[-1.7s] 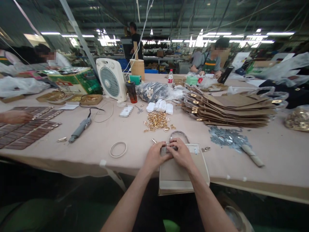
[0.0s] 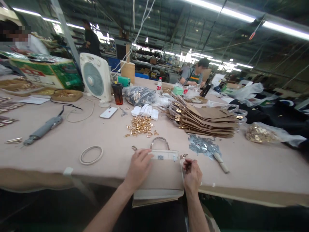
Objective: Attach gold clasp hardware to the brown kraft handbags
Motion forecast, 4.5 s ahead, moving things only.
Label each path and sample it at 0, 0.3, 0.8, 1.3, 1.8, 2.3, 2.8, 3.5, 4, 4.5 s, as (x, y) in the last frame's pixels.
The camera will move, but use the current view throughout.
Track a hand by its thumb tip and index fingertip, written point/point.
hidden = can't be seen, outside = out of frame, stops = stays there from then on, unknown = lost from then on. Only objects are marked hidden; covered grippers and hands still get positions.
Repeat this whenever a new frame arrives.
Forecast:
tape-wrapped pressing tool: (221, 162) (221, 162) (221, 162) (223, 159) (214, 158) (189, 158) (187, 163) (180, 153) (182, 149) (179, 153)
left hand: (152, 162)/(156, 156) (169, 166)/(172, 158) (172, 162)/(172, 155) (178, 162)/(182, 159) (179, 163)/(180, 157) (177, 162)/(179, 158) (176, 160)/(178, 158) (177, 163)/(177, 156) stops
right hand: (196, 161)/(187, 160) (196, 162)/(188, 160) (226, 157)/(227, 156) (218, 156)/(224, 155) (229, 155)/(216, 152) (199, 150)/(195, 155) (197, 158)/(190, 164) (184, 142)/(179, 150) (187, 134)/(183, 141) (183, 142)/(179, 149)

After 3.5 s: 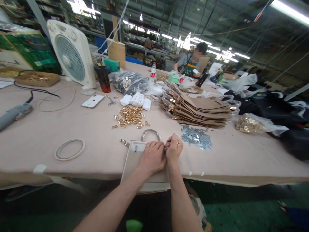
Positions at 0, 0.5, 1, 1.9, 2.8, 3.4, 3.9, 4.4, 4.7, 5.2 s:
tape-wrapped pressing tool: (169, 147) (172, 142) (168, 146) (168, 148) (170, 154) (158, 154) (156, 151) (155, 145) (164, 143) (153, 143)
left hand: (166, 156)/(167, 149) (168, 158)/(166, 147) (167, 156)/(165, 148) (168, 158)/(165, 145) (152, 154)/(153, 151) (149, 154)/(152, 151) (148, 153)/(151, 151) (149, 152)/(151, 148) (149, 153)/(152, 144) (149, 152)/(153, 144)
right hand: (174, 135)/(168, 143) (178, 126)/(173, 133) (173, 134)/(168, 142) (173, 137)/(171, 147) (178, 144)/(174, 150) (168, 146)/(161, 153) (163, 143)/(158, 150) (155, 136)/(151, 145) (169, 130)/(165, 137) (156, 127)/(154, 137)

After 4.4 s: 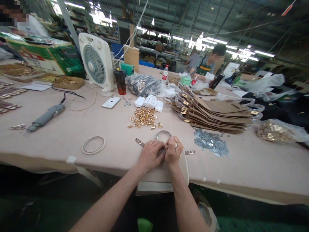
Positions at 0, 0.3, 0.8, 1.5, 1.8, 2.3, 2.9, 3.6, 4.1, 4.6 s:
tape-wrapped pressing tool: (171, 146) (180, 145) (170, 145) (168, 147) (170, 145) (167, 146) (166, 153) (166, 143) (160, 145) (161, 148)
left hand: (165, 153)/(167, 149) (165, 154)/(168, 145) (165, 153)/(168, 146) (168, 159)/(167, 146) (168, 159)/(167, 145) (168, 159)/(167, 146) (167, 159)/(166, 147) (168, 161)/(166, 147) (164, 159)/(165, 147) (165, 159)/(164, 149)
right hand: (172, 137)/(168, 146) (186, 132)/(181, 139) (173, 129)/(170, 138) (177, 134)/(173, 143) (175, 133)/(172, 144) (171, 133)/(169, 144) (173, 143)/(169, 152) (172, 128)/(169, 136) (160, 133)/(160, 143) (164, 136)/(164, 147)

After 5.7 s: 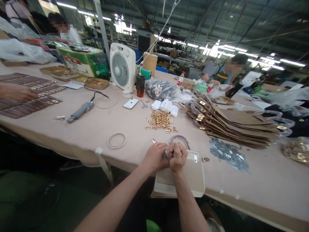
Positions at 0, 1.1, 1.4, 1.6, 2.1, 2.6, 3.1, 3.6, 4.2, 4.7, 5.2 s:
beige handbag: (180, 172) (179, 173) (179, 173) (178, 173) (181, 172) (178, 168) (178, 170) (178, 170) (179, 173) (178, 177) (176, 182)
tape-wrapped pressing tool: (169, 154) (166, 142) (165, 147) (171, 145) (176, 151) (277, 177) (274, 189) (284, 183) (281, 181) stops
left hand: (170, 161)/(171, 152) (173, 163)/(170, 149) (170, 162)/(169, 149) (173, 164)/(169, 147) (171, 160)/(172, 148) (179, 159)/(174, 144) (177, 158)/(174, 145) (175, 158)/(174, 145) (171, 157)/(172, 145) (137, 159)/(133, 152) (95, 154)/(91, 156)
right hand: (175, 145)/(172, 155) (169, 126)/(168, 134) (166, 136)/(167, 145) (180, 134)/(177, 143) (174, 137)/(173, 147) (247, 160)/(235, 163) (258, 169)/(251, 171) (263, 169)/(269, 165) (260, 165)/(265, 161) unknown

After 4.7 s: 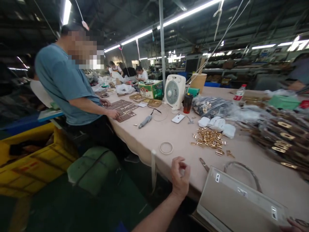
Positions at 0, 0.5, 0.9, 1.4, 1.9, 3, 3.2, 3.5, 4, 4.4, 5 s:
beige handbag: (233, 214) (231, 219) (231, 216) (241, 202) (246, 204) (243, 203) stops
long strip of masking tape: (154, 169) (153, 168) (154, 168) (240, 194) (256, 204) (250, 209) (250, 210) (248, 208) (247, 211) stops
left hand: (185, 165)/(182, 158) (154, 151)/(151, 152) (160, 151)/(156, 152) (255, 194)/(247, 195) (264, 204)/(263, 206) (265, 208)/(265, 214) (263, 206)/(261, 212) (263, 204)/(261, 210) (267, 209)/(265, 215) (270, 212)/(268, 218) (270, 211)/(268, 217)

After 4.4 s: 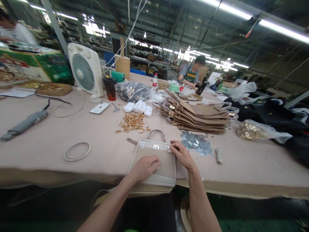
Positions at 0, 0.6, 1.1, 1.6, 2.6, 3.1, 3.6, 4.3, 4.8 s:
long strip of masking tape: (157, 168) (157, 167) (160, 163) (157, 164) (153, 165) (154, 168) (152, 166) (151, 175) (151, 174)
left hand: (159, 163)/(159, 167) (159, 162)/(159, 167) (159, 164)/(163, 161) (153, 169)/(159, 148) (155, 167)/(158, 168) (156, 165)/(155, 170) (156, 163)/(156, 168) (156, 171)/(159, 173) (157, 169)/(160, 172)
right hand: (171, 147)/(170, 149) (168, 150)/(168, 147) (168, 146)/(167, 145) (171, 147)/(170, 145) (157, 164)/(155, 164) (157, 165)/(156, 167) (167, 162)/(166, 165) (155, 144)/(154, 147) (154, 146)/(154, 143)

